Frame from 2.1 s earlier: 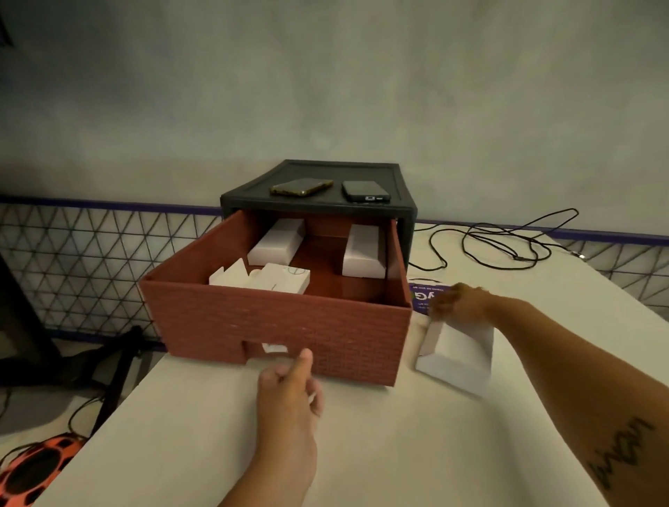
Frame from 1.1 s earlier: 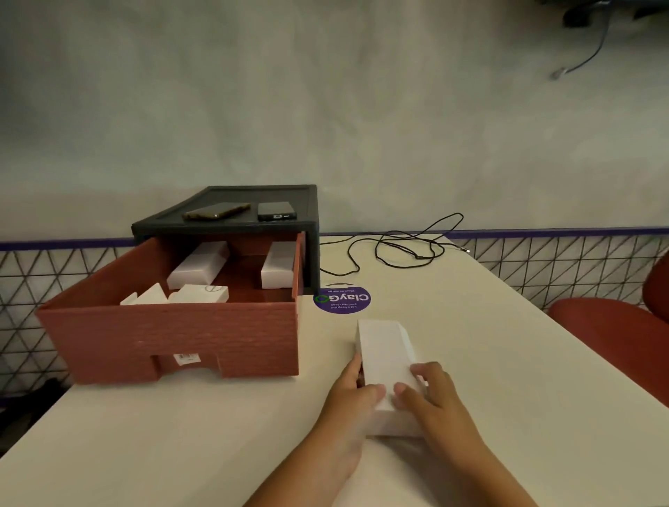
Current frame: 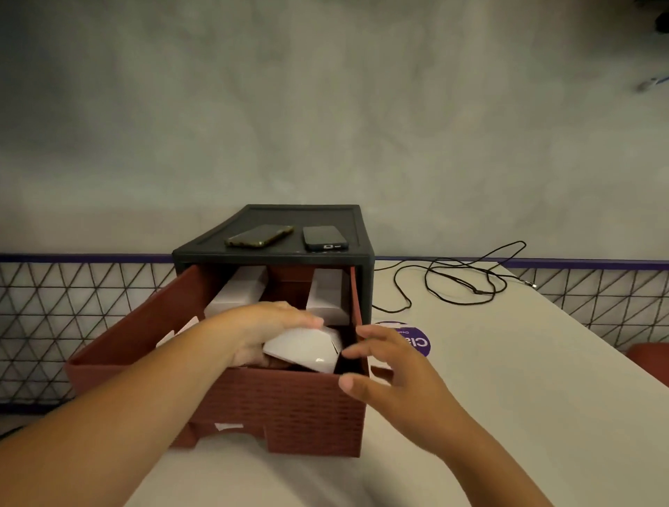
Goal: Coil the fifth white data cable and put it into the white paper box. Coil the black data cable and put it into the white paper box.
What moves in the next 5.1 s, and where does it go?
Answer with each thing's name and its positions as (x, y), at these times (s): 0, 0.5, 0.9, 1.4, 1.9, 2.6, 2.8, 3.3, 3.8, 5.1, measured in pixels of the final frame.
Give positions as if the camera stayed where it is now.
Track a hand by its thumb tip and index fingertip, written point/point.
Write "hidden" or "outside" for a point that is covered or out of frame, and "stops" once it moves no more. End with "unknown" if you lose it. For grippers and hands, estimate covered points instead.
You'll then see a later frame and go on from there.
white paper box: (306, 347) (325, 339) (325, 334) (332, 275) stops
red plastic drawer: (235, 376) (235, 376) (254, 369) (262, 313) (267, 302) stops
black data cable: (460, 279) (460, 279) (460, 279) (460, 279) (460, 279) (452, 288) (450, 317) (451, 350) (473, 354) (429, 393)
left hand: (326, 329)/(314, 329) (300, 376)/(329, 323) (310, 366)/(330, 324) (309, 304)/(320, 299) (306, 309)/(315, 288) (347, 342)/(360, 318) (409, 436)/(424, 397) (319, 414)/(305, 428) (388, 459)/(371, 481) (330, 434)/(300, 465)
right hand: (332, 378)/(333, 353) (335, 389)/(340, 390) (324, 371)/(347, 375) (334, 296)/(346, 298) (383, 323)/(394, 306) (405, 358)/(410, 359) (440, 426)/(458, 448) (652, 440)/(658, 443) (483, 497)/(436, 409) (577, 402)/(569, 403)

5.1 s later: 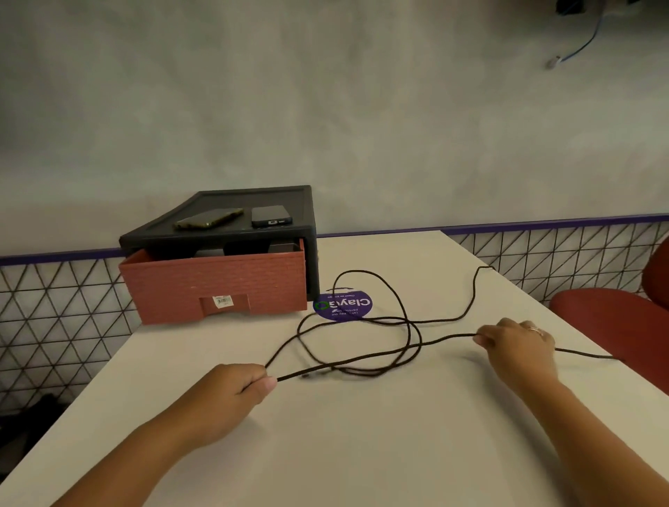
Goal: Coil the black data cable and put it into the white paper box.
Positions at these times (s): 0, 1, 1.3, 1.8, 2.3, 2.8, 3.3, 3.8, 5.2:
black data cable: (371, 343) hidden hidden hidden (329, 360) (285, 342) (280, 374) (272, 365) (278, 326)

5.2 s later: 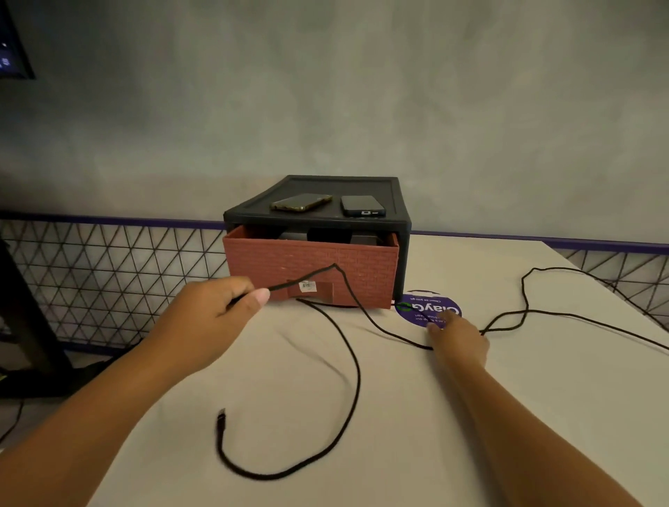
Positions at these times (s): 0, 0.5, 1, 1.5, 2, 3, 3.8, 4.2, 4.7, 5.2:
black data cable: (371, 324) (384, 311) (427, 304) (378, 473) (397, 477) (395, 492) (366, 407) (356, 382) (374, 423) (423, 471)
left hand: (271, 285)/(245, 315) (339, 273)/(332, 295) (228, 231)/(229, 273) (295, 307)/(328, 285) (421, 438)/(431, 498) (348, 401)/(346, 499) (342, 348)/(385, 323) (312, 360)/(376, 343) (386, 362)/(393, 319) (446, 403)/(474, 443)
right hand: (437, 324)/(437, 322) (374, 265)/(351, 259) (566, 253)/(565, 259) outside (437, 492)/(451, 477) (409, 410)/(402, 444) (414, 451)/(397, 463) (511, 378)/(489, 386) outside (465, 396)/(422, 351)

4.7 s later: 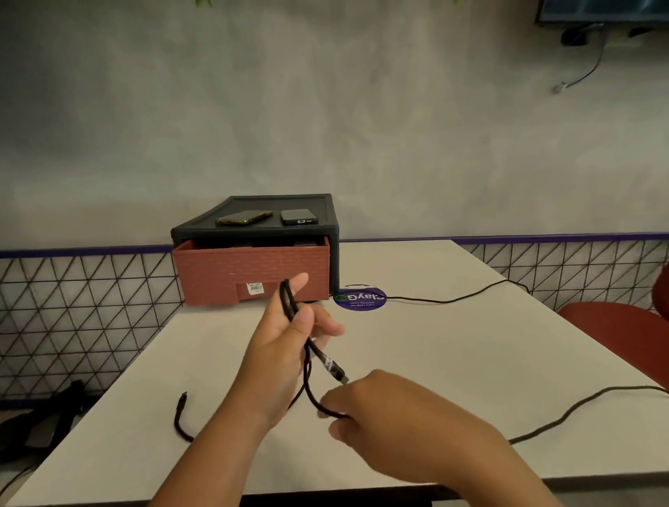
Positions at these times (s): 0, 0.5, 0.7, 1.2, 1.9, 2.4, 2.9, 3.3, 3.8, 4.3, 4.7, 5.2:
black data cable: (303, 345) (329, 354) (329, 355) (310, 337) (305, 323) (336, 314) (331, 319) (319, 305) (316, 299) (300, 287) (281, 295) (318, 302)
left hand: (310, 307)/(311, 276) (337, 307)/(360, 336) (314, 309)/(320, 344) (288, 288)/(314, 300) (317, 294)/(315, 258) (344, 264)/(346, 319) (324, 264)/(325, 289) (297, 262)/(319, 284) (285, 256)/(292, 285) (253, 243)/(305, 237) (280, 252)/(293, 235) (320, 281)/(344, 295)
right hand: (324, 409)/(334, 416) (343, 297)/(330, 292) (328, 294)/(333, 331) (341, 295)/(333, 322) (328, 376)/(331, 381) (337, 276)/(359, 284) (328, 272)/(309, 276) (329, 286)/(323, 300) (325, 278)/(326, 284) (341, 278)/(327, 272) (314, 354)/(307, 349) (337, 283)/(335, 284)

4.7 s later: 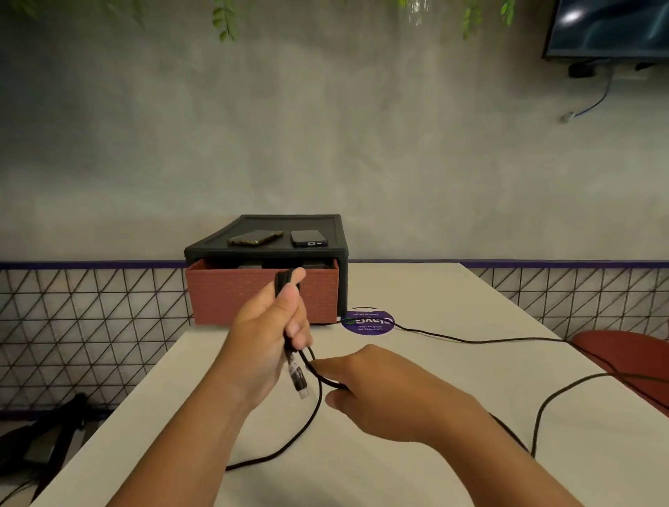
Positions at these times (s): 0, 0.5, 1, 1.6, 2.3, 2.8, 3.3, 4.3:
black data cable: (293, 324) (329, 333) (338, 324) (314, 326) (288, 328) (327, 350) (292, 312) (301, 319)
left hand: (294, 282)/(306, 265) (331, 311)/(354, 325) (306, 262)/(304, 314) (291, 283)/(323, 286) (299, 307)/(315, 317) (332, 319)/(359, 353) (262, 276)/(314, 274) (276, 298)/(299, 288)
right hand: (323, 385)/(316, 380) (349, 315)/(346, 316) (354, 283)/(315, 292) (337, 298)/(341, 318) (308, 416)/(304, 411) (345, 330)/(359, 320) (441, 318)/(415, 323) (378, 289)/(374, 266)

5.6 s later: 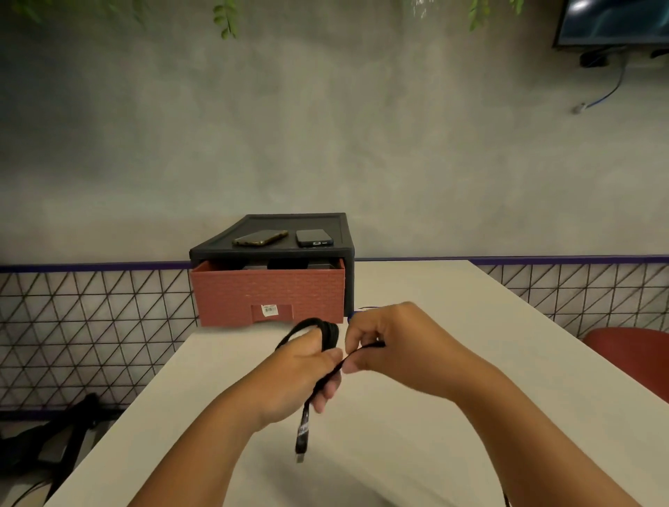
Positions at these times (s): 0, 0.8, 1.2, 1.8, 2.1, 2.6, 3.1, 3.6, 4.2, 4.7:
black data cable: (319, 350) (340, 340) (325, 350) (340, 360) (314, 314) (313, 316) (312, 337) (342, 345) (332, 347) (301, 322)
left hand: (339, 343)/(341, 361) (317, 311)/(309, 334) (310, 298)/(315, 337) (309, 309)/(303, 350) (267, 276)/(326, 266) (341, 312)/(337, 337) (348, 343)/(343, 363) (325, 314)/(321, 338) (295, 290)/(343, 307) (290, 284)/(315, 263)
right hand: (335, 362)/(344, 362) (333, 313)/(326, 309) (329, 313)/(322, 313) (373, 278)/(379, 303) (368, 314)/(369, 343) (324, 416)/(312, 411) (373, 350)/(376, 355) (374, 314)/(337, 323) (355, 305)/(344, 343) (323, 399)/(301, 373)

